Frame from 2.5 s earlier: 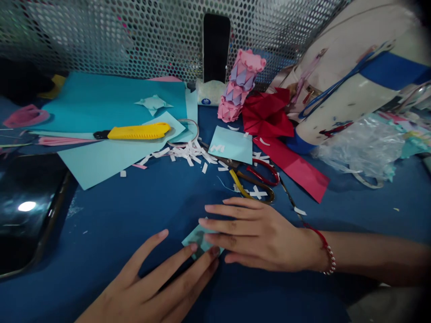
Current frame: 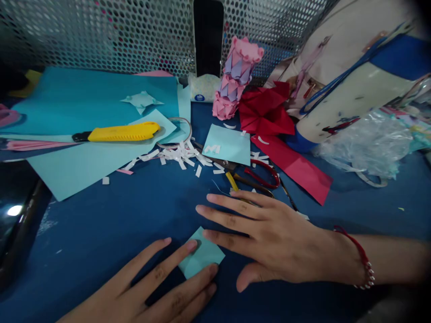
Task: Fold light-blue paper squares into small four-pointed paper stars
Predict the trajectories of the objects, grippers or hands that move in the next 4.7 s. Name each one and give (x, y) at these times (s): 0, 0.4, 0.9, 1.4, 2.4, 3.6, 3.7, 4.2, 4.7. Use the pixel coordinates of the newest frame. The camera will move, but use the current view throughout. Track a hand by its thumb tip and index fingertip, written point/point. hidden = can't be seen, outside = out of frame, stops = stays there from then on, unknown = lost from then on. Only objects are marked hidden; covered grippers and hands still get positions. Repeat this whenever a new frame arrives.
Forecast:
small folded light-blue paper: (201, 256) (201, 255) (201, 258) (200, 254) (201, 256) (200, 266) (199, 261) (199, 259) (196, 276)
left hand: (186, 321)/(211, 299) outside/(218, 297) outside/(223, 299) outside/(211, 293) outside/(216, 288) (181, 282)/(203, 248) (185, 273)/(188, 235) (174, 269)/(180, 264) (170, 305)/(191, 306)
right hand: (226, 293)/(203, 231) (219, 279)/(197, 227) (217, 281)/(193, 228) (219, 288)/(191, 240) (240, 304)/(205, 273) (214, 286)/(197, 244) (202, 288)/(190, 232) (204, 282)/(201, 242) (205, 277)/(186, 249)

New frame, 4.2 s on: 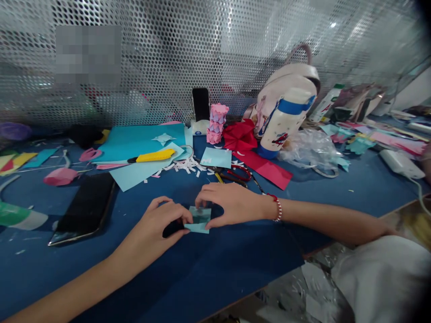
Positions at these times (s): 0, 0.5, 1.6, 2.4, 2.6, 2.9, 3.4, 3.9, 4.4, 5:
small folded light-blue paper: (199, 220) (197, 223) (198, 224) (198, 225) (199, 225) (198, 225) (199, 226) (199, 226) (200, 230) (198, 226)
left hand: (184, 224)/(187, 224) (183, 232)/(194, 240) (192, 243)/(204, 232) (182, 242)/(200, 233) (181, 239)/(201, 233) (182, 238)/(200, 233) (187, 241)/(201, 234) (185, 243)/(207, 228) (183, 249)/(204, 235) (187, 220)/(200, 227)
right hand: (201, 230)/(200, 210) (202, 225)/(190, 210) (200, 215)/(201, 211) (207, 215)/(210, 216) (208, 217)/(208, 215) (205, 214)/(207, 218) (208, 218)/(209, 220) (209, 220)/(207, 221) (215, 243)/(215, 226) (215, 252)/(209, 226)

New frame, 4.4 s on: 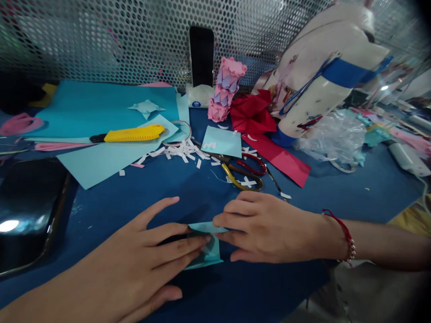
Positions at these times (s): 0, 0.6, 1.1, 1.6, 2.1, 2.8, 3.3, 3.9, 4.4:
left hand: (183, 275)/(212, 255) (190, 244)/(208, 247) (188, 217)/(203, 230) (201, 212)/(208, 218) (199, 204)/(199, 213) (177, 218)/(198, 219) (189, 227)/(193, 228) (190, 226)/(194, 235) (185, 235)/(194, 240)
right hand: (225, 261)/(223, 235) (228, 278)/(217, 237) (228, 275)/(209, 235) (226, 268)/(205, 237) (225, 259)/(204, 236) (226, 259)/(204, 236) (226, 261)/(204, 236) (226, 269)/(202, 240) (224, 271)/(202, 241)

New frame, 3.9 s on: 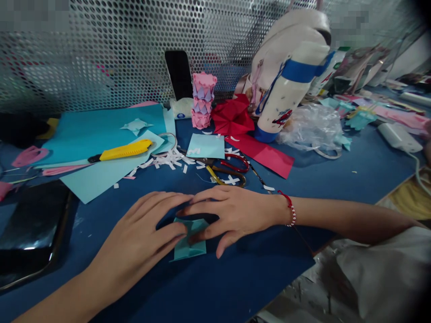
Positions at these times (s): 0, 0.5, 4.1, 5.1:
small folded light-blue paper: (190, 239) (189, 240) (202, 231) (202, 231)
left hand: (176, 226)/(182, 234) (171, 234)/(183, 239) (174, 254)/(196, 255) (195, 239)/(203, 222)
right hand: (211, 262)/(191, 239) (210, 264)/(190, 240) (205, 216)/(201, 214) (208, 214)/(205, 210)

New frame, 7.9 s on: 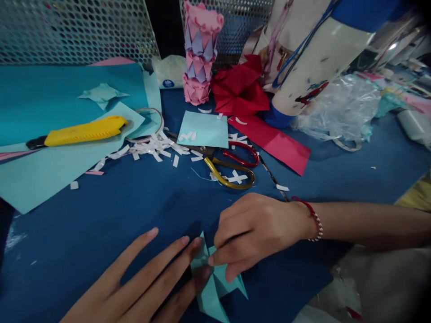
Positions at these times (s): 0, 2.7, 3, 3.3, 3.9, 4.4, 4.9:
small folded light-blue paper: (215, 275) (213, 279) (212, 277) (214, 279) (220, 273) (223, 275) (217, 259)
left hand: outside/(203, 279) outside/(202, 272) (190, 308)/(207, 255) outside/(205, 263) outside/(212, 286) outside/(218, 306) outside/(222, 287)
right hand: (215, 278)/(212, 263) (216, 287)/(210, 270) (219, 290)/(207, 269) (218, 282)/(209, 268) (233, 290)/(240, 259) (216, 249)/(216, 267) (219, 250)/(221, 237)

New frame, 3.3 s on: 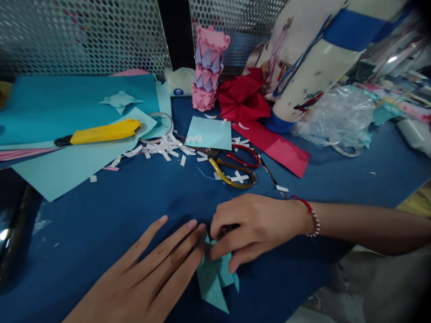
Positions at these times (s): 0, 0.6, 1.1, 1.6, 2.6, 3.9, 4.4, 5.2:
small folded light-blue paper: (215, 269) (221, 265) (224, 264) (219, 252) (214, 245) stops
left hand: (193, 313)/(208, 255) outside/(214, 278) outside/(219, 296) outside/(223, 280) outside/(222, 271) outside/(220, 278) outside/(219, 275) outside/(221, 274)
right hand: (220, 270)/(211, 259) (234, 279)/(241, 252) (219, 236)/(219, 254) (222, 240)/(223, 231) (215, 247)/(211, 235) (220, 248)/(224, 247) (231, 252)/(231, 250) (235, 253)/(232, 243)

